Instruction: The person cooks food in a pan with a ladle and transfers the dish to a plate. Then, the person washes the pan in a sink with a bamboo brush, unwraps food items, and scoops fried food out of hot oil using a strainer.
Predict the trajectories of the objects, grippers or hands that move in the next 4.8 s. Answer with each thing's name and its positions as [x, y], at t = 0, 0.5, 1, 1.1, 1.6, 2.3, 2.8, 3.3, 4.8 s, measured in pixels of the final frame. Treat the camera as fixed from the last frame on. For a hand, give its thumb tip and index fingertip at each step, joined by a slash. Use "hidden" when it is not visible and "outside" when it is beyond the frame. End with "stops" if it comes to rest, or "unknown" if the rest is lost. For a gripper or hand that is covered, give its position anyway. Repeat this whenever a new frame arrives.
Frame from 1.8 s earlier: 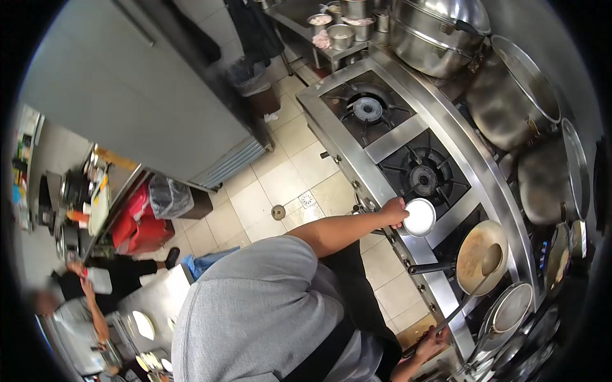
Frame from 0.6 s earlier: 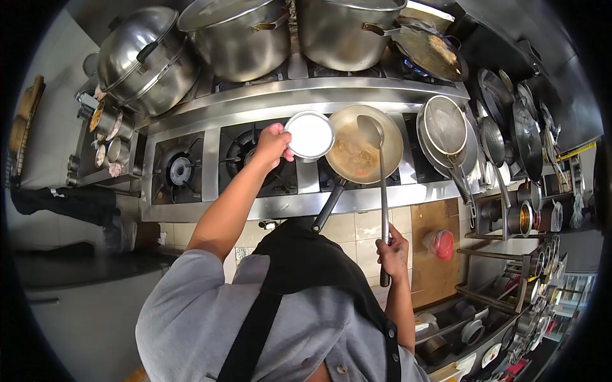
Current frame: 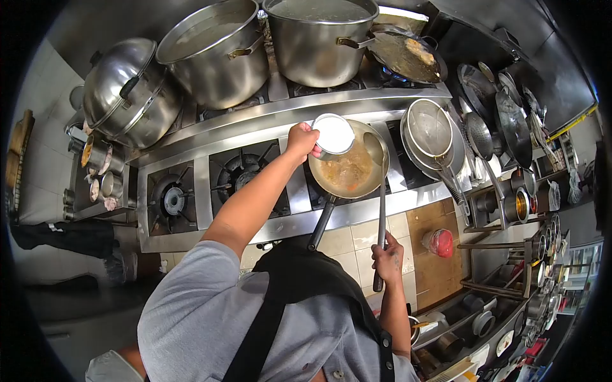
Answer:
long steel ladle: [382, 205] [379, 204] [377, 201] [378, 199] [379, 198] [373, 206] [372, 205] stops
left hand: [318, 134]/[312, 133] [319, 127]/[314, 126] [307, 128]/[303, 127] [306, 128]/[302, 127] [305, 129]/[301, 128] [316, 131]/[312, 130] [315, 134]/[311, 133] [306, 140]/[303, 139] [318, 133]/[315, 132]
right hand: [376, 247]/[380, 230] [373, 244]/[374, 231] [376, 247]/[377, 229] [375, 241]/[377, 225] [374, 240]/[376, 224] [370, 242]/[370, 227] [370, 244]/[371, 229] [371, 249]/[371, 233] [368, 248]/[366, 234]

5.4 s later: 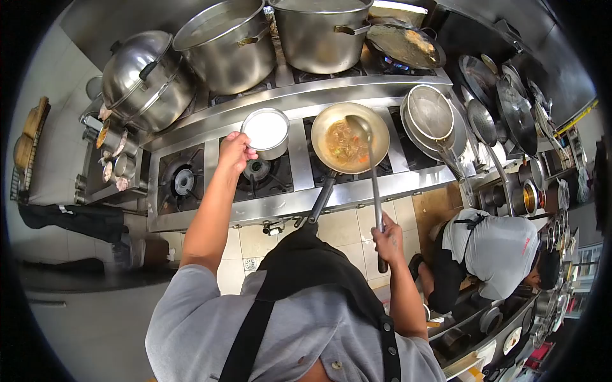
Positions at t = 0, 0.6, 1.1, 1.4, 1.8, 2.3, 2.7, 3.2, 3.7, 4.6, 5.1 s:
steel cup of white liquid: [265, 132] [270, 137] [288, 120] [286, 115] [286, 111] [295, 112] [298, 117] [304, 114] [347, 149] [407, 229] [433, 351]
long steel ladle: [375, 186] [381, 185] [370, 181] [364, 186] [350, 188] [373, 183] [353, 178] [357, 183] stops
left hand: [250, 137]/[244, 137] [253, 141]/[248, 141] [271, 122]/[268, 121] [271, 116]/[267, 116] [273, 111]/[270, 111] [281, 113]/[278, 112] [281, 116]/[277, 115] [288, 111]/[284, 109] [326, 134]/[322, 132] [385, 207]/[387, 198] [431, 326]/[436, 321]
right hand: [376, 230]/[376, 216] [375, 223]/[372, 212] [356, 217]/[359, 205] [350, 227]/[357, 210] [330, 225]/[336, 211] [349, 223]/[359, 207] [349, 221]/[359, 204] [362, 218]/[359, 220] [392, 258]/[372, 243] [394, 276]/[380, 258] [370, 316]/[359, 304]

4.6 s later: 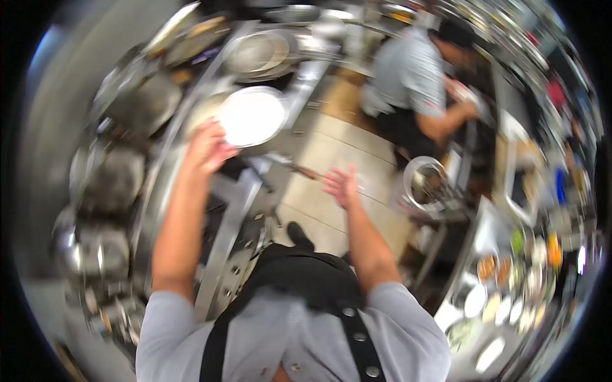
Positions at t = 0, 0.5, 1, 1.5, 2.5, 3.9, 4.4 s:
steel cup of white liquid: [252, 117] [419, 157] [499, 220] [502, 230] hidden [499, 230] [499, 230]
pan with black handle: [206, 117] [206, 117] [206, 117] [206, 117] [206, 117] [282, 203] [368, 294]
long steel ladle: [282, 161] [282, 161] [282, 161] [282, 161] [282, 161] [365, 201] [367, 298]
left hand: [227, 126]/[225, 121] [396, 148]/[396, 140] [490, 213]/[488, 208] [496, 224]/[494, 220] [275, 190]/[271, 193] [287, 287]/[281, 284] [321, 336]/[317, 332]
right hand: [351, 165]/[332, 170] [379, 211]/[365, 215] [403, 269]/[400, 268] [434, 311]/[435, 304] [290, 176]/[288, 152] [356, 301]/[365, 288] [338, 379]/[335, 374]

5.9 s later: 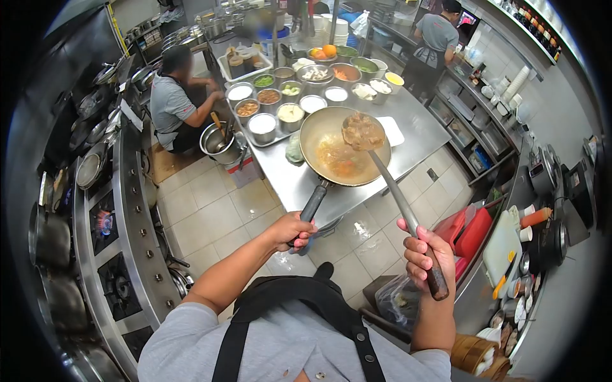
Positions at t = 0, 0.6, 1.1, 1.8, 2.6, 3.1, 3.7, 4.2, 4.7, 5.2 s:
pan with black handle: [344, 147] [369, 138] [368, 124] [367, 109] [408, 110] [443, 152] [401, 130] [355, 119] [362, 112] [383, 111]
long steel ladle: [392, 186] [434, 152] [415, 158] [385, 146] [421, 182] [436, 205] [448, 151] [418, 150] [416, 156] [426, 146]
left hand: [315, 230]/[309, 227] [335, 224]/[327, 222] [327, 208]/[322, 207] [319, 192]/[314, 187] [351, 184]/[347, 179] [374, 210]/[372, 205] [340, 206]/[335, 203] [309, 207]/[306, 202] [321, 199]/[316, 199] [344, 197]/[339, 195]
right hand: [425, 228]/[404, 223] [436, 172]/[428, 173] [408, 199]/[413, 191] [401, 211]/[407, 192] [417, 238]/[412, 234] [438, 256]/[425, 246] [461, 202]/[446, 192] [413, 180]/[410, 181] [412, 196]/[412, 191] [434, 201]/[423, 192]

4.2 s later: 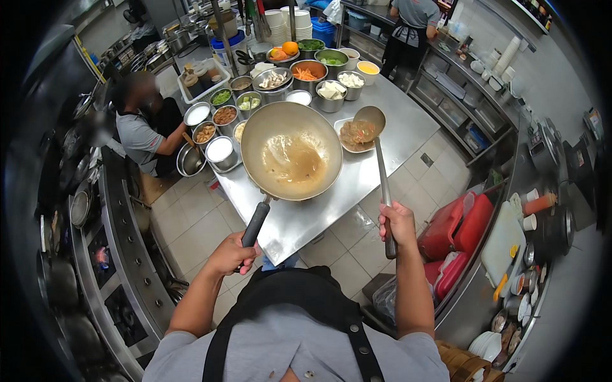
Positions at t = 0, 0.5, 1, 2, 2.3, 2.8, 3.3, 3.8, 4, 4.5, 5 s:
pan with black handle: [292, 152] [295, 142] [310, 137] [100, 307] [99, 362] hidden hidden outside outside outside outside
long steel ladle: [382, 175] [385, 176] [387, 171] [126, 324] [115, 373] hidden hidden hidden hidden hidden hidden
left hand: [258, 253]/[255, 248] [270, 245]/[264, 245] [295, 240]/[289, 238] [168, 381]/[166, 381] outside outside outside outside outside outside outside
right hand: [383, 205]/[380, 206] [385, 219]/[386, 211] [407, 234]/[394, 221] [184, 338]/[167, 328] outside/[148, 373] outside unknown

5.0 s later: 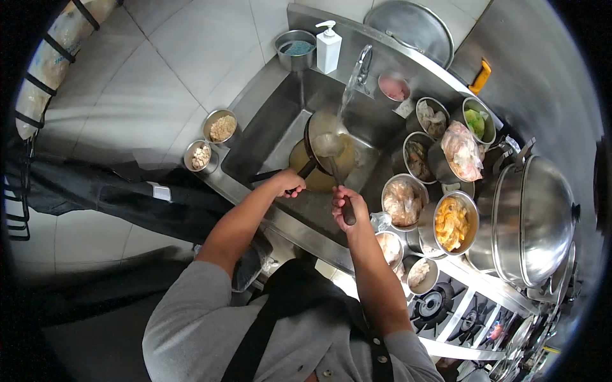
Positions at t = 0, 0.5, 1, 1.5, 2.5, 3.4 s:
pan with black handle: [326, 143] [321, 153] [316, 154] [325, 163] stops
long steel ladle: [338, 177] [329, 177] [340, 165] [362, 161] [347, 170] [335, 194]
left hand: [305, 187]/[300, 189] [292, 192]/[286, 192] [287, 172]/[279, 166] [355, 121]/[350, 115] [345, 131]/[341, 126] [321, 159]/[318, 165]
right hand: [340, 188]/[335, 192] [331, 189]/[329, 194] [351, 207]/[357, 195] [388, 209]/[387, 188] [350, 192]/[345, 187] [339, 235]/[343, 226]

